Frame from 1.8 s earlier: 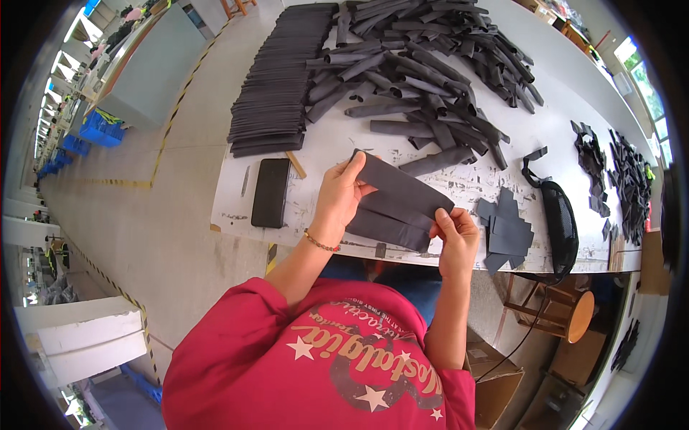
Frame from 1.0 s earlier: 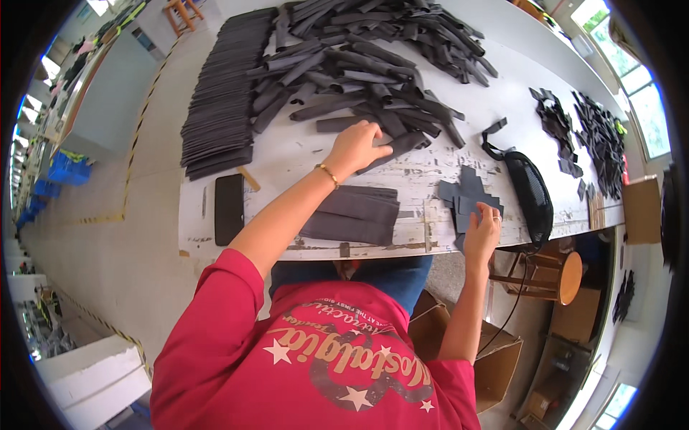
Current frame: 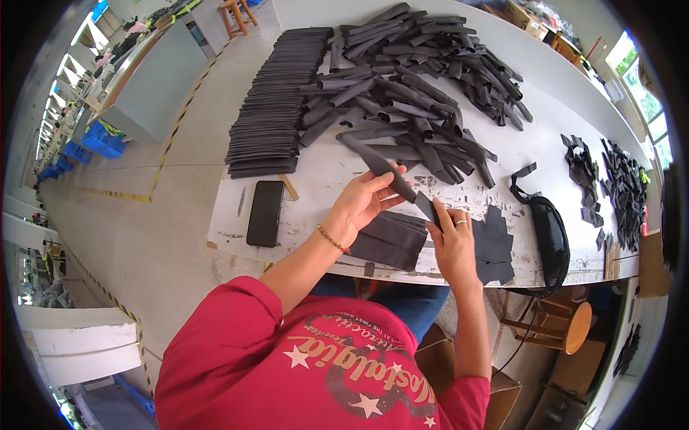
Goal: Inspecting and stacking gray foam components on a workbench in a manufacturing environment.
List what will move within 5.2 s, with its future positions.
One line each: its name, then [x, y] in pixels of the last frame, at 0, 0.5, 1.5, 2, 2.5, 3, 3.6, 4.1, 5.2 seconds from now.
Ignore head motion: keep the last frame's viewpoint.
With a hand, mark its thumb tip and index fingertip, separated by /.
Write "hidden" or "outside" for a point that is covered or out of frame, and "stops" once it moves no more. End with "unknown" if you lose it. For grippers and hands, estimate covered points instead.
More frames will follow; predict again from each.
dark gray fabric sleeve: [378, 167] [375, 174] [381, 183] [359, 172] [353, 178] [372, 197] [357, 189] stops
flat blue-gray foam strip: [426, 206] [422, 223] [422, 217] [402, 221] [399, 224] hidden hidden hidden hidden
left hand: [387, 170]/[395, 167] [386, 177]/[391, 168] [392, 189]/[397, 171] [393, 182]/[402, 168] [386, 181]/[400, 184] [374, 182]/[392, 185] [375, 181]/[396, 182] [378, 189]/[399, 191] [378, 187]/[399, 187]
right hand: [437, 223]/[441, 200] [424, 238]/[436, 215] [432, 231]/[434, 216] [400, 230]/[415, 206] [396, 236]/[405, 226] [406, 245]/[411, 241] [398, 240]/[404, 235] [400, 235]/[407, 233] [395, 234]/[403, 232]

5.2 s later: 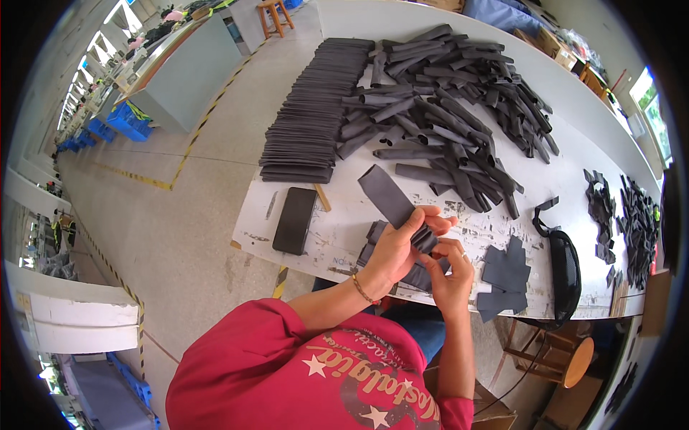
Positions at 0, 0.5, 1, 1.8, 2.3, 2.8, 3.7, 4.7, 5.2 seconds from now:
dark gray fabric sleeve: [396, 206] [422, 214] [422, 231] [410, 265] [418, 273] stops
dark gray fabric sleeve: [422, 173] [422, 173] [422, 173] [422, 173] [436, 176] [415, 176] [411, 181] [457, 214] [445, 216]
flat blue-gray foam strip: hidden hidden hidden hidden hidden [485, 262] [487, 223] [508, 283] [474, 263]
left hand: [417, 209]/[437, 211] [411, 202]/[431, 201] [384, 200]/[391, 196] [383, 237]/[375, 231] [426, 181]/[429, 172] [411, 173]/[414, 178] [421, 187]/[423, 184] [472, 223]/[475, 224] [457, 216]/[461, 216]
right hand: [426, 256]/[435, 255] [443, 243]/[441, 249] [451, 249]/[452, 253] [446, 284]/[457, 279] [493, 286]/[501, 268] [486, 275]/[488, 274] [480, 229]/[493, 216] [494, 292]/[514, 274] [470, 271]/[482, 259]

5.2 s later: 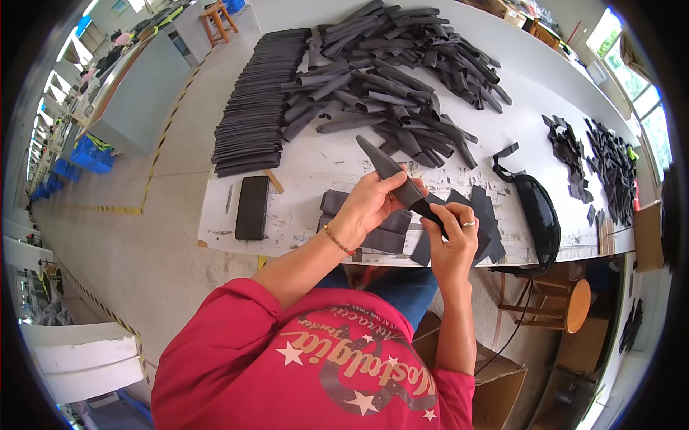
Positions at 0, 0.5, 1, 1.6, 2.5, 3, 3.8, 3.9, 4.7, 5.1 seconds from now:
dark gray fabric sleeve: [390, 172] [379, 155] [353, 157] [333, 161] [321, 156] [305, 153] [303, 145] [310, 146] [327, 153] [334, 164]
flat blue-gray foam strip: [430, 213] [425, 212] [400, 217] [394, 213] hidden hidden hidden hidden hidden hidden
left hand: [402, 170]/[408, 170] [410, 180]/[412, 165] [400, 180]/[406, 186] [379, 168]/[388, 180] [367, 170]/[383, 177] [363, 174]/[380, 182] [334, 146]/[352, 142] [336, 148]/[352, 142] [334, 151]/[349, 147] [340, 158]/[355, 154]
right hand: [427, 222]/[436, 207] [412, 215]/[433, 190] [392, 222]/[403, 209] [390, 224]/[398, 211] [387, 220]/[392, 218] [380, 215]/[382, 210] [380, 196]/[388, 187] [374, 192]/[388, 185] [397, 183]/[394, 185] [406, 185]/[401, 187]

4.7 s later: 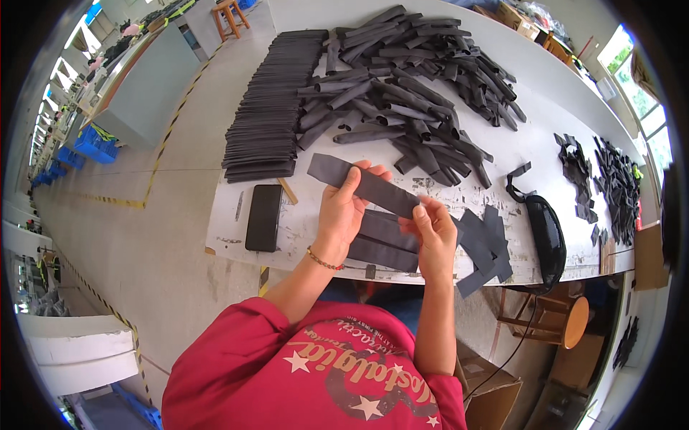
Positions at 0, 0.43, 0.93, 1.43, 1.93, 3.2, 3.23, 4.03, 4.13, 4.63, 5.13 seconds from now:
dark gray fabric sleeve: [366, 186] [373, 196] [372, 243] [387, 232] stops
dark gray fabric sleeve: hidden hidden hidden hidden hidden [425, 193] [424, 196] [384, 178] [368, 166] [381, 169] [380, 166]
flat blue-gray foam strip: hidden hidden hidden hidden [448, 239] [413, 253] [409, 257] [383, 231] [374, 219] [381, 219] [364, 206]
pair of black foam strips: hidden hidden hidden hidden hidden hidden hidden [423, 244] [460, 236] [489, 245] [491, 230]
left hand: [356, 168]/[371, 164] [361, 175]/[376, 171] [351, 226]/[349, 218] [374, 176]/[373, 173] [362, 96]/[354, 112] [419, 248]/[427, 226] [415, 250]/[424, 228] [379, 202]/[396, 209] [371, 193]/[390, 197] [372, 186]/[387, 186] [365, 180]/[384, 184]
right hand: [418, 204]/[414, 205] [426, 207]/[421, 207] [419, 255]/[425, 253] [438, 246]/[454, 246] [441, 252]/[443, 251] [415, 255]/[422, 249] [411, 257]/[418, 252] [449, 246]/[445, 250] [476, 244]/[473, 247] [499, 243]/[495, 244] [494, 231]/[496, 228]

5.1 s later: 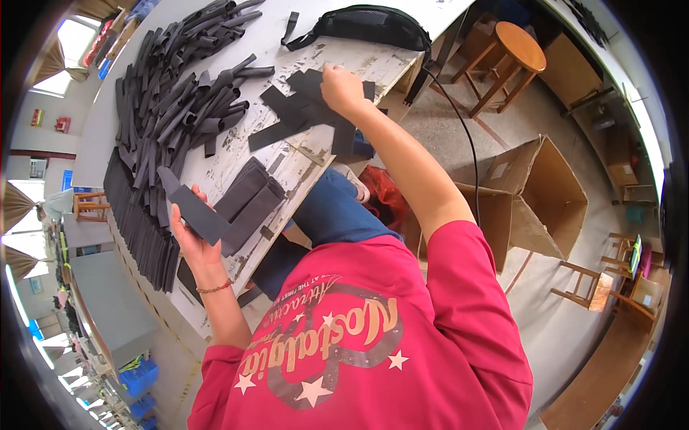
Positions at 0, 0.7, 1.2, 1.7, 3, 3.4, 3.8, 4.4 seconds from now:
dark gray fabric sleeve: [172, 187] [203, 178] [194, 171] [179, 203] [199, 197] [208, 192] [204, 196] [178, 202]
flat blue-gray foam strip: [199, 214] [244, 192] [234, 177] [232, 176] [243, 180] [225, 185] [225, 180] [225, 198]
pair of black foam strips: [323, 86] [288, 94] [279, 96] stops
left hand: [174, 206]/[193, 187] [219, 184]/[231, 175] [216, 176]/[222, 162] [181, 204]/[189, 192] [197, 192]/[202, 184] [207, 188]/[211, 180] [205, 189]/[207, 182] [186, 187]/[197, 176]
right hand: [325, 83]/[326, 79] [283, 101]/[287, 96] [252, 137]/[257, 120] [237, 191]/[232, 168] [254, 186]/[238, 171] [247, 175]/[231, 171] [244, 169]/[226, 168] [234, 202]/[217, 187]

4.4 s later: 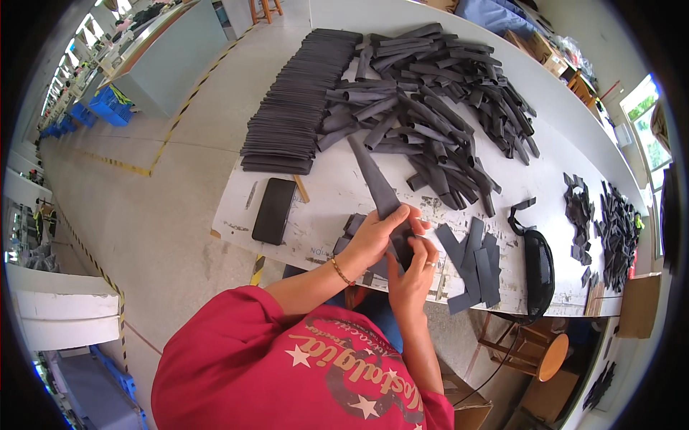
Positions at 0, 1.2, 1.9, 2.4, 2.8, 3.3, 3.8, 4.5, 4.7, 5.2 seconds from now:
dark gray fabric sleeve: [380, 191] [372, 205] [369, 207] [372, 213] [372, 215] [378, 209] [378, 211] [380, 254] [375, 261] [369, 261]
left hand: [406, 208]/[414, 211] [385, 202]/[403, 206] [382, 205]/[401, 208] [360, 176]/[375, 187] [361, 180]/[373, 193] [350, 171]/[367, 174] [352, 171]/[368, 177] [356, 216]/[360, 211] [350, 234]/[350, 228] [368, 116]/[363, 117]
right hand: [400, 255]/[414, 240] [400, 254]/[408, 253] [398, 251]/[405, 250] [393, 258]/[400, 257] [392, 255]/[400, 254] [418, 246]/[415, 250] [409, 241]/[410, 243] [424, 262]/[421, 268] [408, 270]/[410, 275] [448, 252]/[455, 247]

